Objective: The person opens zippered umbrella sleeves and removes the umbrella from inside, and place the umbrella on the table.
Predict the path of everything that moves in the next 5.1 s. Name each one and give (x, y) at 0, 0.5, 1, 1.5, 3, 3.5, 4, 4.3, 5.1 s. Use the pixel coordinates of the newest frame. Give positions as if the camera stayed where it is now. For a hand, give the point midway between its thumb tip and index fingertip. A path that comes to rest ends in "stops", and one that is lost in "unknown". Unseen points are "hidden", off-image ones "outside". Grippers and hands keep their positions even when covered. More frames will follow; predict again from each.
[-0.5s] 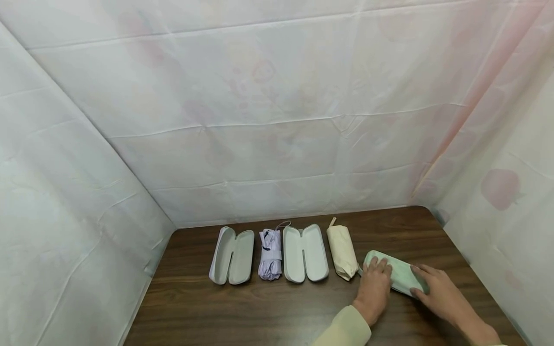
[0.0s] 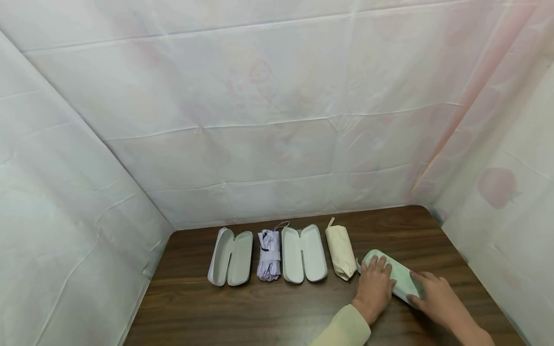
mint green zippered umbrella case: (394, 277) (392, 279) (390, 282) (389, 283) (391, 282) (393, 283) (392, 279) (390, 279) (384, 283)
left hand: (395, 276) (394, 276) (391, 279) (391, 282) (415, 308) (417, 307) (417, 302) (410, 301) (391, 291)
right hand: (412, 288) (411, 295) (405, 297) (401, 298) (416, 297) (416, 299) (419, 302) (414, 301) (417, 296)

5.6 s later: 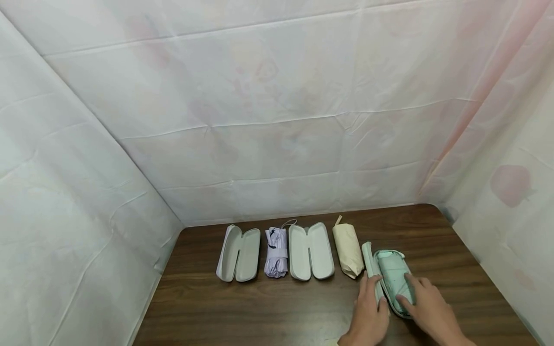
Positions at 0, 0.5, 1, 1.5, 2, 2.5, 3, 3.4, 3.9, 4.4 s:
mint green zippered umbrella case: (386, 283) (383, 281) (383, 282) (383, 282) (384, 276) (390, 270) (392, 265) (392, 261) (394, 256) (396, 254)
mint green folded umbrella: (397, 283) (397, 281) (396, 281) (396, 279) (402, 268) (422, 253) (428, 251) stops
left hand: (387, 289) (384, 291) (384, 292) (384, 293) (383, 288) (383, 280) (385, 276) (386, 272) (385, 266) (383, 263)
right hand: (404, 288) (401, 289) (401, 287) (401, 283) (409, 270) (428, 255) (435, 253) stops

